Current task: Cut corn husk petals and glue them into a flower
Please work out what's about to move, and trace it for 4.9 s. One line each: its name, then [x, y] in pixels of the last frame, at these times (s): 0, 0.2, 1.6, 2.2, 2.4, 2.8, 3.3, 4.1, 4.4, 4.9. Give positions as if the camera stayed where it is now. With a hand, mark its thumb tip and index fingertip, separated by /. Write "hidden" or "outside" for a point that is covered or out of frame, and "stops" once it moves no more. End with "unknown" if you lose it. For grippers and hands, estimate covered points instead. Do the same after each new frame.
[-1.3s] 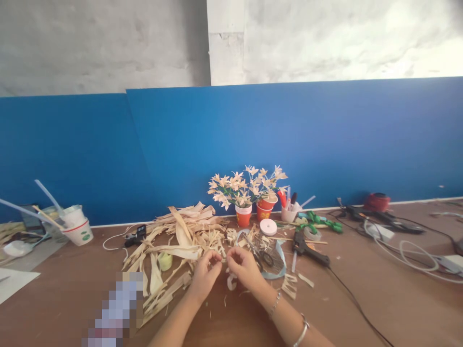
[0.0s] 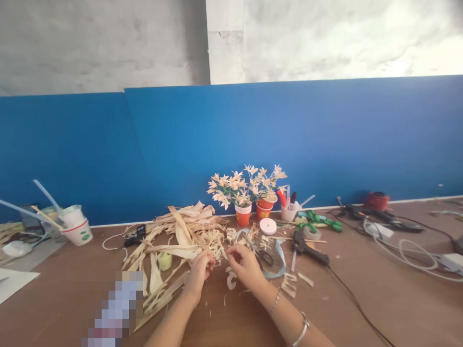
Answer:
left hand: [211, 258]/[213, 264] [213, 253]/[215, 249] [223, 257]/[220, 261] [215, 250]/[213, 254] [219, 250]/[222, 264] [217, 251]/[217, 258] [218, 262]/[222, 266] [218, 257]/[221, 258] [218, 258]/[220, 260] [220, 260]/[224, 260]
right hand: [231, 256]/[227, 256] [231, 257]/[226, 258] [231, 253]/[227, 256] [234, 250]/[230, 252] [230, 255]/[227, 256] [227, 268]/[224, 270] [226, 262]/[223, 264] [223, 254]/[223, 252] [225, 260]/[220, 257] [223, 261]/[224, 264]

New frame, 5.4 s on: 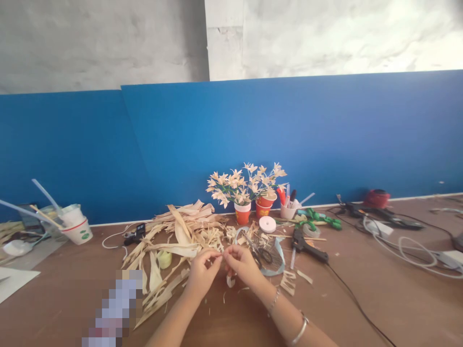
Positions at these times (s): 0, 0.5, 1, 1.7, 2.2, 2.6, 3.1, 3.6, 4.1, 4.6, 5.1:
left hand: [220, 256]/[222, 260] [215, 248]/[219, 255] [209, 244]/[209, 253] [207, 245]/[204, 259] [208, 244]/[210, 255] [216, 256]/[219, 250] [220, 258]/[224, 258] stops

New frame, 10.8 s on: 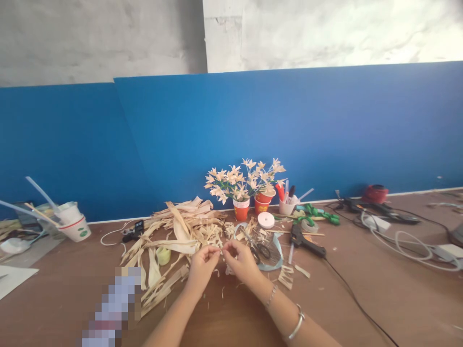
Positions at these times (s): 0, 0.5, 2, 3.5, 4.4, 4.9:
black hot glue gun: [301, 240] [301, 240] [301, 240] [301, 240] [322, 250] [307, 228]
right hand: [225, 252]/[223, 253] [225, 252]/[223, 254] [222, 250]/[218, 252] [227, 245]/[222, 245] [285, 232]/[282, 229] [309, 236]/[309, 231]

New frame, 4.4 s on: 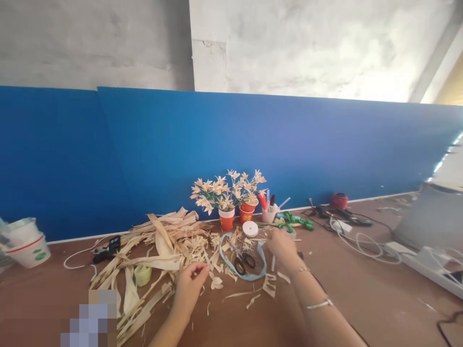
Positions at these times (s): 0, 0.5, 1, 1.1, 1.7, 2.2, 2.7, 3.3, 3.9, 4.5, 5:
black hot glue gun: [300, 255] [287, 235] [224, 242] [223, 244] [227, 244] [225, 245] [226, 245] [217, 263] stops
small rolled corn husk piece: [208, 266] [206, 263] [210, 266] [211, 267] [211, 268] [211, 265] [211, 267] [197, 261] stops
left hand: [210, 266]/[209, 272] [207, 262]/[207, 270] [212, 266]/[210, 274] [213, 266]/[211, 274] [213, 268]/[212, 275] [210, 267]/[212, 269] [209, 270]/[210, 274] [196, 260]/[196, 264] stops
right hand: [268, 240]/[265, 237] [289, 243]/[289, 237] [213, 258]/[215, 254] [211, 259]/[214, 256] [214, 253]/[218, 252] [213, 256]/[215, 253] [213, 255]/[217, 253] [213, 269]/[219, 272] stops

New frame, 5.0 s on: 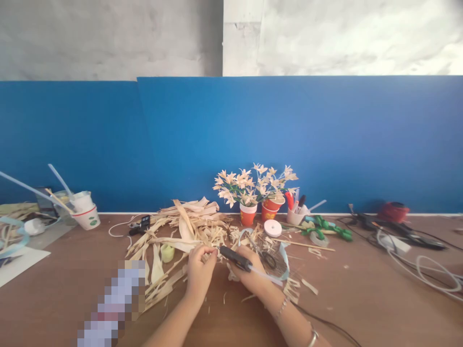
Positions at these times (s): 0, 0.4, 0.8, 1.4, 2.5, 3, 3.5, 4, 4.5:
black hot glue gun: [236, 258] [243, 252] [280, 246] [304, 252] stops
small rolled corn husk piece: [216, 250] [220, 253] [213, 250] [214, 251] [224, 258] [227, 262] stops
left hand: [214, 251]/[215, 255] [217, 254]/[218, 257] [214, 249]/[213, 254] [215, 251]/[214, 254] [222, 259]/[223, 264] [223, 264]/[227, 268] stops
right hand: [231, 261]/[236, 267] [235, 258]/[239, 263] [285, 257]/[278, 245] [248, 268]/[239, 267] [240, 261]/[236, 262] [237, 262]/[235, 262] [237, 260]/[236, 261] stops

